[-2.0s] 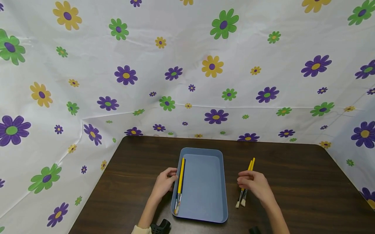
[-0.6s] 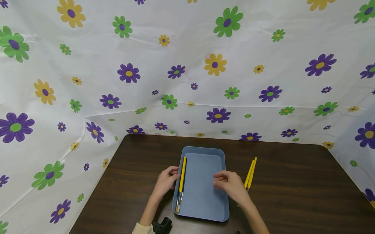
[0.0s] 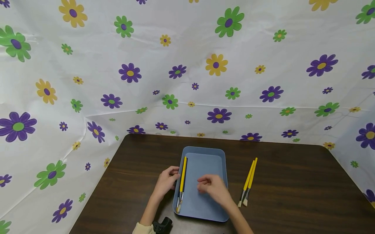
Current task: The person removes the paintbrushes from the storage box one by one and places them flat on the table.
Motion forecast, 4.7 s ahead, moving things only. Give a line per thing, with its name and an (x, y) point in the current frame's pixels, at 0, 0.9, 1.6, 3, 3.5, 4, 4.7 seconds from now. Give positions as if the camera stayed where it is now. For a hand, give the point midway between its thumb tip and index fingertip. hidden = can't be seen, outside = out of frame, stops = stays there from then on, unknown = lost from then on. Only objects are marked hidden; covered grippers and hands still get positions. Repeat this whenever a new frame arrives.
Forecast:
thin black paintbrush: hidden (184, 179) (184, 179) (184, 179) (184, 179) (184, 180) (198, 177)
right hand: (200, 186) (188, 183) (187, 182) (183, 183) (184, 183) (185, 184) (200, 179)

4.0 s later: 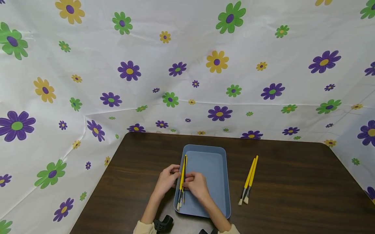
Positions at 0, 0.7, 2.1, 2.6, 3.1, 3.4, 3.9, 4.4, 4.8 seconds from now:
thin black paintbrush: (185, 179) (199, 175) (245, 172) (257, 172) (262, 175) (263, 176) stops
right hand: (186, 182) (200, 177) (248, 168) (257, 169) (265, 173) (266, 177) (264, 182) stops

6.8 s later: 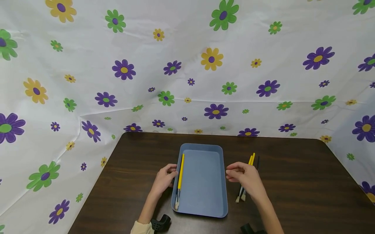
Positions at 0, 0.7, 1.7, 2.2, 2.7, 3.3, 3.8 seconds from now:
right hand: (231, 170) (207, 174) (187, 175) (183, 177) stops

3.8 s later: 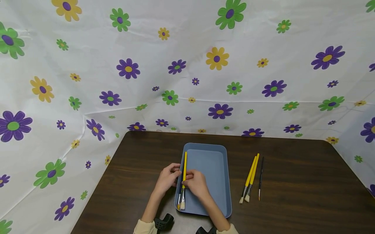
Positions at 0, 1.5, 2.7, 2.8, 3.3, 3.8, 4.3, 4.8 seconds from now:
wide yellow paintbrush: (184, 180) (213, 170) (251, 167) (255, 167) (267, 172) (271, 176) (271, 179) (270, 180)
right hand: (186, 179) (216, 169) (255, 167) (259, 167) (272, 171) (276, 175) (275, 179) (275, 181)

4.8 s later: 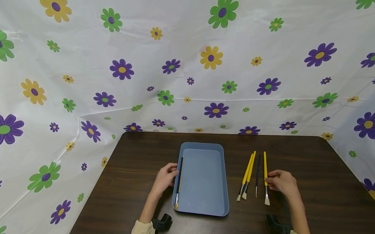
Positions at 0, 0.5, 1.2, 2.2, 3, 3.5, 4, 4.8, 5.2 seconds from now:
right hand: (271, 179) (274, 173) (267, 162) (210, 166) (192, 173) (184, 178) (181, 180) (180, 181) (184, 178)

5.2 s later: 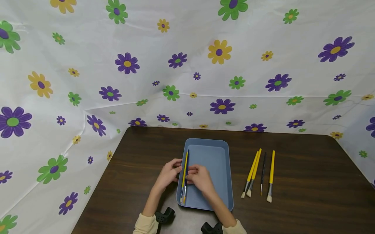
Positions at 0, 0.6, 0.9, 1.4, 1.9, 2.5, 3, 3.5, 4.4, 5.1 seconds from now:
dark blue paintbrush: (186, 177) (201, 170) (212, 168) (224, 165) (241, 161) (264, 166) (277, 171) (280, 177) (278, 179) (277, 181)
right hand: (189, 174) (204, 168) (214, 164) (228, 160) (246, 157) (270, 161) (284, 169) (285, 177) (287, 176) (288, 171)

